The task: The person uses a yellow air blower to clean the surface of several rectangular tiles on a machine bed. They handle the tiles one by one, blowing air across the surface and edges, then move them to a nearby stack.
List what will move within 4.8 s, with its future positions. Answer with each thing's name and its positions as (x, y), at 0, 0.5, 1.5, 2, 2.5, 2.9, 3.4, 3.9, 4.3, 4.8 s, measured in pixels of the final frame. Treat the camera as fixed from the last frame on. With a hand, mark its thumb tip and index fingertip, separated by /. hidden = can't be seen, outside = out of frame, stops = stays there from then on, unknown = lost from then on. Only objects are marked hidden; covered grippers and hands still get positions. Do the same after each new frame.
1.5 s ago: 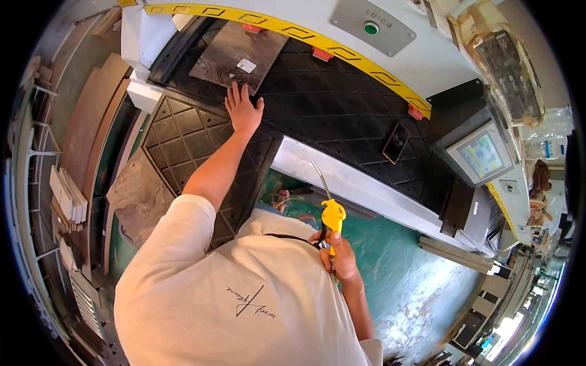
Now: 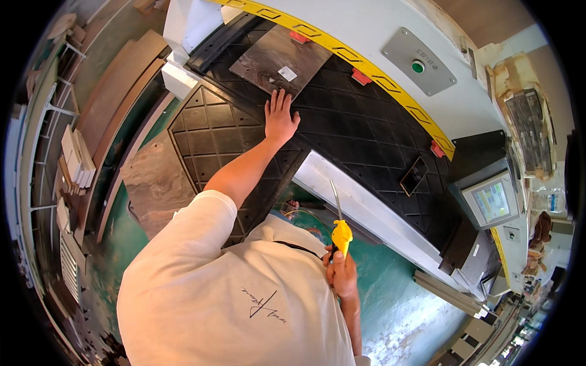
yellow air blower gun: (342, 237) (375, 255) (364, 265) (369, 264) (347, 247) (369, 225) (370, 225) (358, 193) (355, 200) (382, 271)
brown marbled tile with label: (280, 62) (280, 62) (282, 63) (282, 62) (294, 82) (302, 144) (303, 152) (305, 154) (301, 155) (357, 191)
right hand: (341, 249)/(328, 248) (373, 266)/(359, 264) (370, 274)/(360, 272) (370, 275)/(352, 271) (348, 258)/(334, 259) (366, 235)/(362, 245) (367, 235)/(367, 247) (352, 207)/(357, 205) (342, 206)/(341, 206) (368, 268)/(367, 266)

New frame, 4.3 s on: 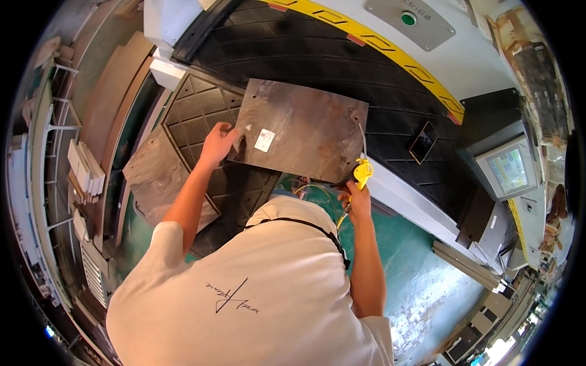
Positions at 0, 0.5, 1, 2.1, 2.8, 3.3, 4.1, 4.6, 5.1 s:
yellow air blower gun: (363, 172) (396, 247) (407, 289) (493, 268) (469, 280) (363, 187) (334, 213) (346, 216) (343, 200)
brown marbled tile with label: (300, 129) (361, 163) (414, 207) (500, 252) hidden hidden hidden hidden hidden
brown marbled tile with label: (162, 178) (162, 178) (162, 178) (162, 178) (162, 178) (195, 166) (254, 106) (278, 100) (279, 102)
left hand: (241, 129)/(232, 124) (307, 151)/(299, 137) (365, 180)/(364, 164) (428, 240)/(424, 237) (286, 203)/(279, 199) (180, 178)/(163, 183) (228, 121)/(219, 107) (244, 131)/(232, 120) (234, 143)/(226, 134)
right hand: (350, 179)/(349, 180) (381, 244)/(380, 242) (398, 279)/(398, 278) (490, 260)/(489, 260) (464, 274)/(468, 268) (356, 196)/(352, 191) (323, 225)/(325, 221) (360, 224)/(340, 229) (346, 214)/(344, 214)

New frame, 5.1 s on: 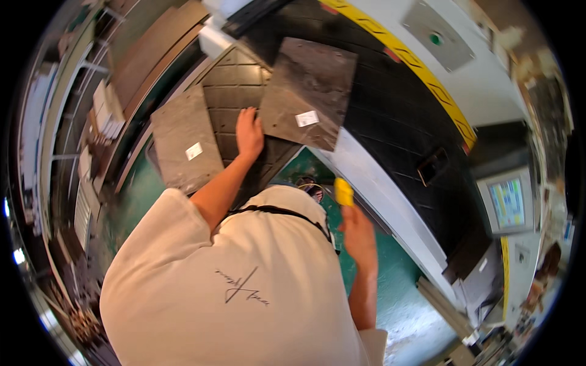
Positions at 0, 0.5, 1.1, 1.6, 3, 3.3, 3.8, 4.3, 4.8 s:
yellow air blower gun: (343, 192) (350, 156) (328, 68) (354, 97) (332, 173) (334, 181) (321, 187) (328, 87) (326, 157)
brown marbled tile with label: (309, 92) (303, 87) (297, 82) (305, 86) (297, 112) (297, 111) (293, 106) (291, 105) (297, 99)
left hand: (258, 118)/(252, 109) (265, 117)/(262, 107) (308, 149)/(308, 125) (313, 141)/(326, 124) (289, 164)/(314, 147) (287, 168)/(309, 149) (277, 164)/(269, 127) (278, 162)/(252, 132) (281, 156)/(253, 127)
right hand: (343, 204)/(341, 207) (343, 164)/(338, 167) (317, 71)/(311, 79) (354, 105)/(343, 109) (340, 142)/(329, 142) (349, 177)/(334, 187) (329, 195)/(329, 196) (328, 94)/(334, 98) (332, 163)/(337, 163)

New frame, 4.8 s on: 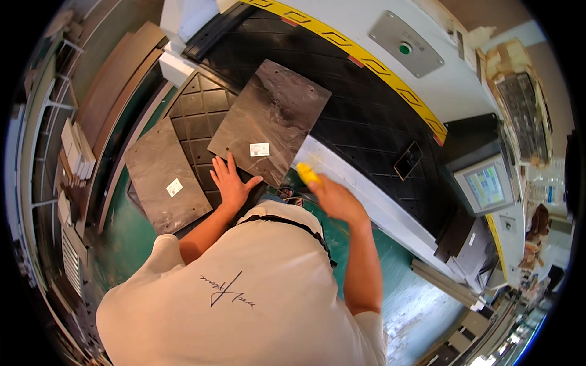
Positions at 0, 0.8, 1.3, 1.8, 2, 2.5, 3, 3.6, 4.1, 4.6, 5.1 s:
yellow air blower gun: (307, 174) (348, 174) (338, 179) (363, 152) (368, 133) (394, 113) (355, 154) (328, 224) (401, 284) (360, 268) (373, 281)
brown marbled tile with label: (270, 121) (274, 103) (275, 58) (274, 48) stops
left hand: (261, 177)/(229, 153) (265, 162)/(235, 133) (274, 95)/(247, 69) (268, 83)/(243, 57) (268, 82)/(243, 57) (267, 82)/(240, 55) (266, 82)/(239, 55) (270, 86)/(251, 66) (291, 126)/(290, 105) (294, 134)/(293, 112) (296, 134)/(294, 112)
right hand: (314, 180)/(317, 177) (342, 182)/(330, 184) (331, 204)/(324, 182) (339, 188)/(341, 152) (340, 170)/(347, 134) (356, 144)/(376, 113) (331, 191)/(335, 161) (323, 238)/(323, 231) (386, 276)/(388, 274) (346, 277)/(352, 269) (349, 289)/(356, 279)

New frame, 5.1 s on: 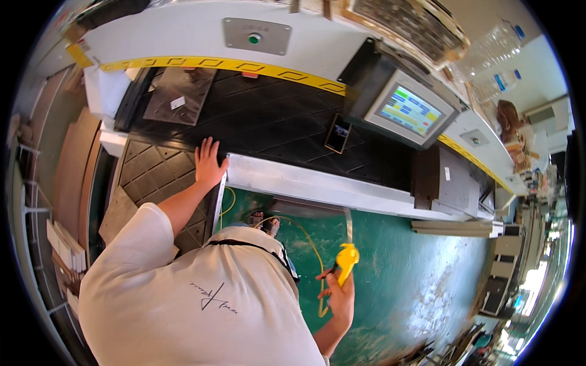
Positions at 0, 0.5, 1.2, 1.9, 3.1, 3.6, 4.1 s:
yellow air blower gun: (347, 259) (334, 237) (337, 231) (305, 238) (353, 265) (343, 261) (316, 280)
right hand: (325, 276)/(329, 264) (315, 253)/(320, 237) (325, 249)/(319, 229) (313, 246)/(295, 250) (349, 279)/(340, 280) (343, 275)/(332, 280) (336, 280)/(323, 282)

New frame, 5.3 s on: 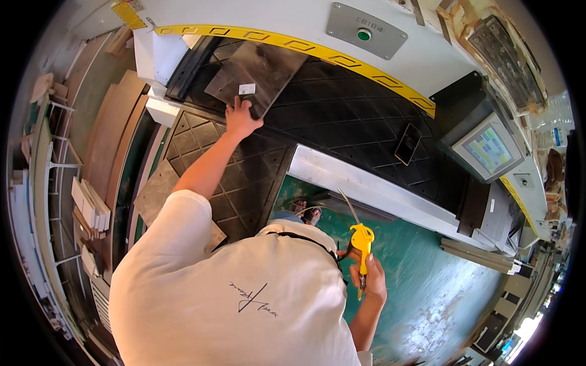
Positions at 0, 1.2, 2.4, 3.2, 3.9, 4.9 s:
yellow air blower gun: (362, 241) (311, 178) (331, 200) (278, 173) (321, 171) (375, 106)
brown marbled tile with label: (255, 78) (269, 99) (269, 98) (265, 95) (259, 90) (251, 73)
left hand: (257, 119)/(246, 102) (273, 151)/(264, 131) (270, 152)/(270, 139) (249, 142)/(236, 118) (276, 136)/(241, 120) (262, 108)/(228, 88)
right hand: (370, 252)/(349, 249) (323, 182)/(324, 193) (341, 205)/(329, 211) (289, 185)/(297, 185) (315, 183)/(315, 185) (348, 146)/(358, 113)

